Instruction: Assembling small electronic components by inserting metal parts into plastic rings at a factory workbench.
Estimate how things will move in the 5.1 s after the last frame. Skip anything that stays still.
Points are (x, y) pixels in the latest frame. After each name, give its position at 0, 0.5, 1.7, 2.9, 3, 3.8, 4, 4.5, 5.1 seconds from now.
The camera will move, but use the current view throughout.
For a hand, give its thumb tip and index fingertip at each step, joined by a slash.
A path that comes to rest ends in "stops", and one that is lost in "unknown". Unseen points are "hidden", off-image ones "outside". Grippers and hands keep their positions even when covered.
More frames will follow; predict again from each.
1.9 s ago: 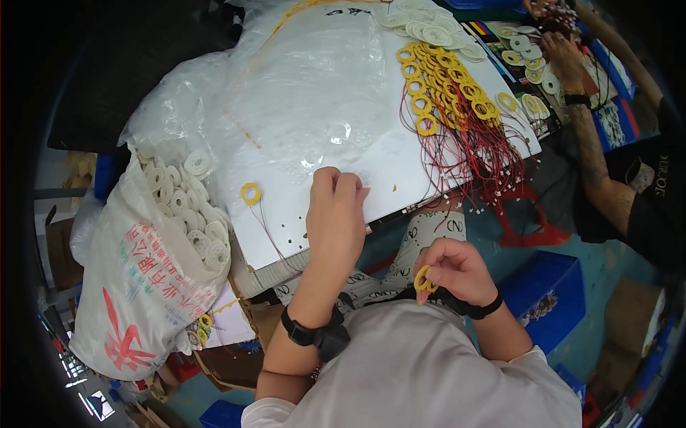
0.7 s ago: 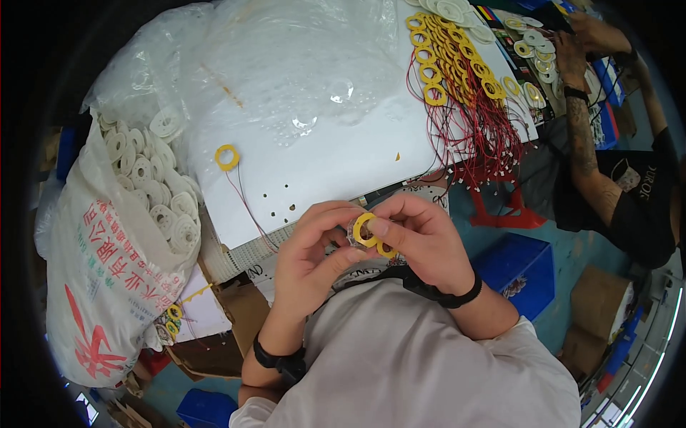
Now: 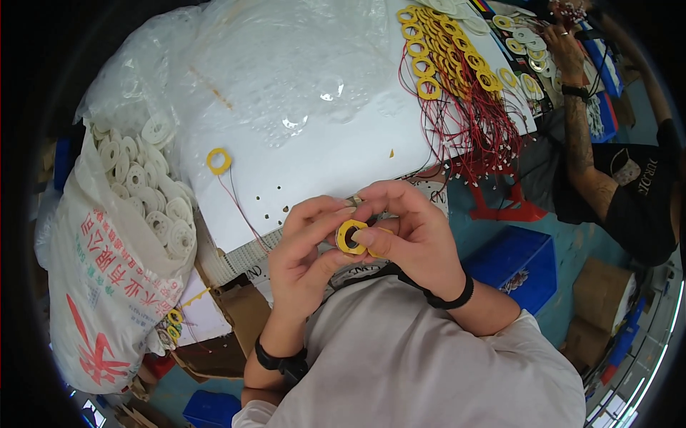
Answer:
yellow ring with wires: (352, 236) (339, 220) hidden (220, 170) (221, 176) (238, 223) (238, 219) (288, 229) (305, 228)
yellow ring with wires: (378, 245) (373, 226) (411, 212) (398, 215) (398, 214) (309, 232) (313, 226) (330, 208) (345, 209)
clear plastic ring: (350, 236) (340, 222) hidden hidden hidden hidden hidden hidden (294, 236)
left hand: (355, 253)/(348, 211) (326, 225)/(331, 215) (240, 133)/(234, 136) (256, 199)/(225, 172) (252, 207)/(227, 181) (250, 228)/(242, 224) (251, 230)/(243, 224) (277, 245)/(269, 215) (282, 248)/(289, 234)
right hand: (368, 228)/(361, 207) (364, 225)/(361, 214) (407, 212)/(402, 207) (393, 213)/(388, 210) (392, 212)/(388, 209) (299, 248)/(304, 235) (301, 243)/(304, 230) (307, 224)/(304, 212) (324, 224)/(317, 216)

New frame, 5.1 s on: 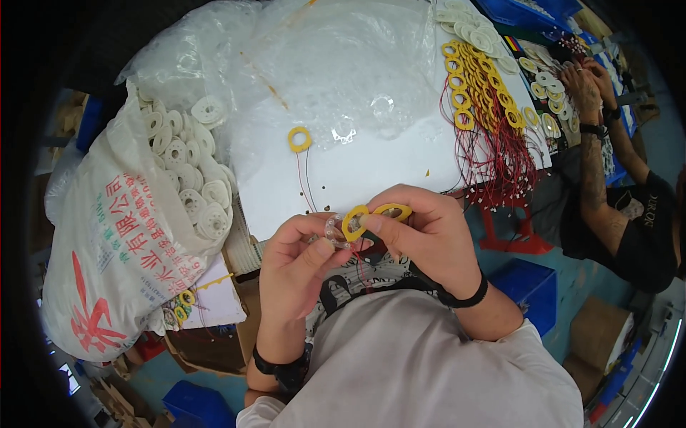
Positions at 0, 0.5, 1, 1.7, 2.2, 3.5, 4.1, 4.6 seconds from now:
yellow ring with wires: (357, 223) (349, 238) (350, 238) (350, 245) (257, 204) (276, 141) stops
yellow ring with wires: (391, 213) (386, 226) (379, 228) (385, 231) (419, 210) (420, 214) (419, 223) (411, 199)
clear plastic ring: (343, 133) (343, 133) (343, 133) (343, 133) (343, 133) (343, 133) (326, 135) hidden
left hand: (326, 241)/(333, 230) (324, 244)/(333, 228) (333, 242)/(338, 229) (339, 245)/(342, 235) (251, 189)/(257, 190) (323, 145)/(321, 131) (326, 148)/(325, 138) (330, 157)/(328, 154)
right hand: (371, 223)/(365, 215) (370, 238)/(363, 225) (366, 235)/(367, 222) (364, 244)/(366, 238) (401, 220)/(393, 213) (422, 227)/(405, 204) (421, 227)/(403, 216) (410, 203)/(392, 199)

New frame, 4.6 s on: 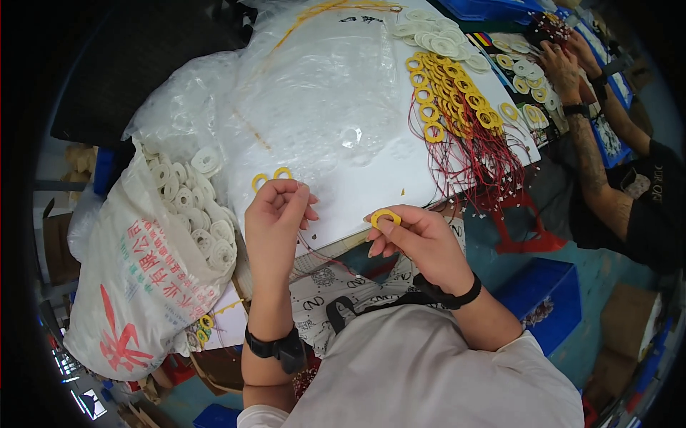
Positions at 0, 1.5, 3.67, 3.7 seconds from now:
yellow ring with wires: (386, 219) (342, 263) (362, 264) (359, 264)
left hand: (307, 192)/(306, 189) (333, 288)/(322, 245) (350, 258)/(356, 249) (350, 257)/(355, 248)
right hand: (384, 224)/(368, 222) (362, 259)/(361, 253) (369, 262)/(367, 255) (368, 263)/(365, 255)

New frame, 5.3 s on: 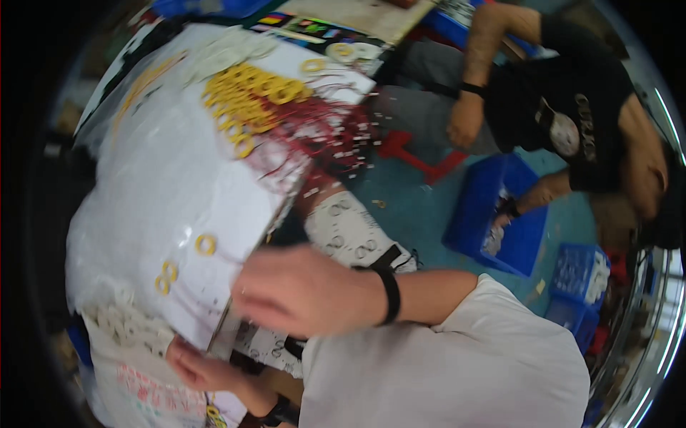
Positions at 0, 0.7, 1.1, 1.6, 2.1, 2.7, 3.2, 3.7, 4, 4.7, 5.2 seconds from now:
yellow ring with wires: hidden hidden hidden hidden hidden hidden hidden hidden hidden (283, 331) (380, 244)
yellow ring with wires: hidden hidden hidden hidden hidden hidden hidden hidden (451, 295) (438, 250) hidden
right hand: (251, 309)/(252, 299) (370, 189)/(373, 190) (354, 183)/(361, 183) (341, 182)/(346, 183) (348, 190)/(349, 191) (350, 193)/(351, 196) (374, 193)/(377, 193) (460, 200)/(463, 198) (479, 270)/(479, 258) (451, 204)/(440, 205) (405, 252)/(399, 240)

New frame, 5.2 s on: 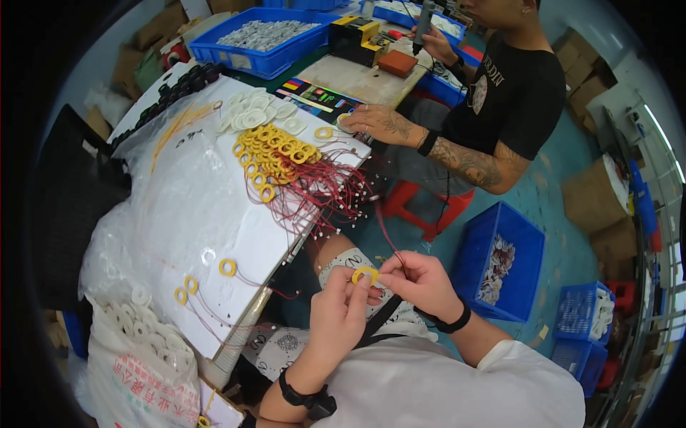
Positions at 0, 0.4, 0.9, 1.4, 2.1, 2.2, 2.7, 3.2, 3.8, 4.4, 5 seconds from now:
yellow ring with wires: (364, 276) (376, 247) (392, 252) (397, 253) (394, 257) (396, 250) (348, 257) (295, 300) (292, 298) (295, 307) (302, 304)
white plastic housing: hidden hidden hidden hidden hidden (294, 103) (314, 280) (297, 301) (293, 300) (293, 306) (303, 305)
left hand: (364, 279)/(362, 279) (352, 246)/(346, 243) (285, 122)/(266, 127) (299, 130)/(276, 128) (298, 111)/(283, 104) (302, 102)/(287, 95) (308, 273)/(308, 256) (241, 310)/(283, 279) (240, 312)/(283, 279) (279, 308)/(282, 286) (291, 303)/(292, 282)
right hand: (384, 283)/(380, 274) (389, 246)/(389, 245) (402, 249)/(402, 247) (408, 251)/(409, 251) (403, 255)/(404, 254) (406, 250)/(407, 249) (361, 255)/(362, 253) (310, 297)/(313, 295) (306, 294)/(309, 293) (303, 302)/(310, 291) (307, 299)/(309, 298)

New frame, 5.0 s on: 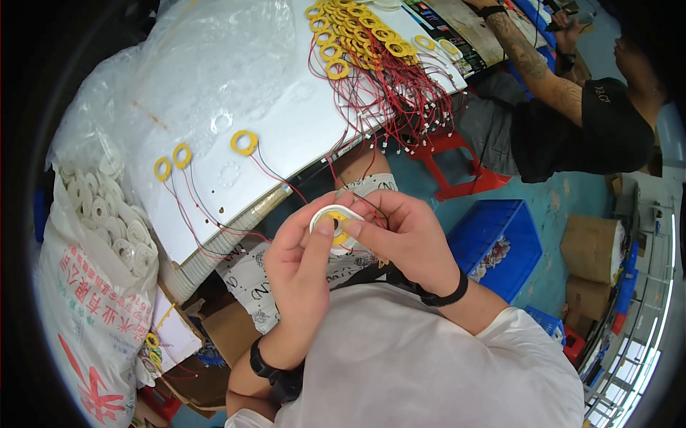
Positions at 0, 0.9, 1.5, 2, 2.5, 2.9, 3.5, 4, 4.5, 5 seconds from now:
yellow ring with wires: (334, 227) (375, 228) (448, 40) (437, 40) (446, 23) (446, 23) (446, 23) (446, 23) (446, 23) hidden
yellow ring with wires: hidden hidden hidden hidden (491, 109) (370, 212) (341, 233) (350, 207) (343, 193) (261, 215)
white plastic housing: (336, 228) (377, 224) (447, 41) (437, 41) (446, 24) (446, 24) (446, 24) (446, 24) (446, 24) hidden
clear plastic ring: hidden hidden hidden hidden hidden hidden hidden hidden (202, 154) (248, 220)
left hand: (326, 221)/(333, 193) (364, 233)/(369, 214) (287, 228)/(304, 220) (273, 233)/(299, 225) (329, 231)/(333, 215) (357, 222)/(354, 215) (322, 232)/(317, 220) (211, 150)/(217, 131) (201, 167)/(202, 154) (239, 232)/(248, 190)
right hand: (349, 223)/(348, 221) (395, 227)/(393, 211) (453, 38)/(459, 40) (442, 37)/(454, 45) (525, 69)/(514, 58) (412, 163)/(397, 136) (352, 233)/(347, 224) (362, 210)/(356, 200) (358, 197)/(353, 187) (280, 207)/(277, 196)

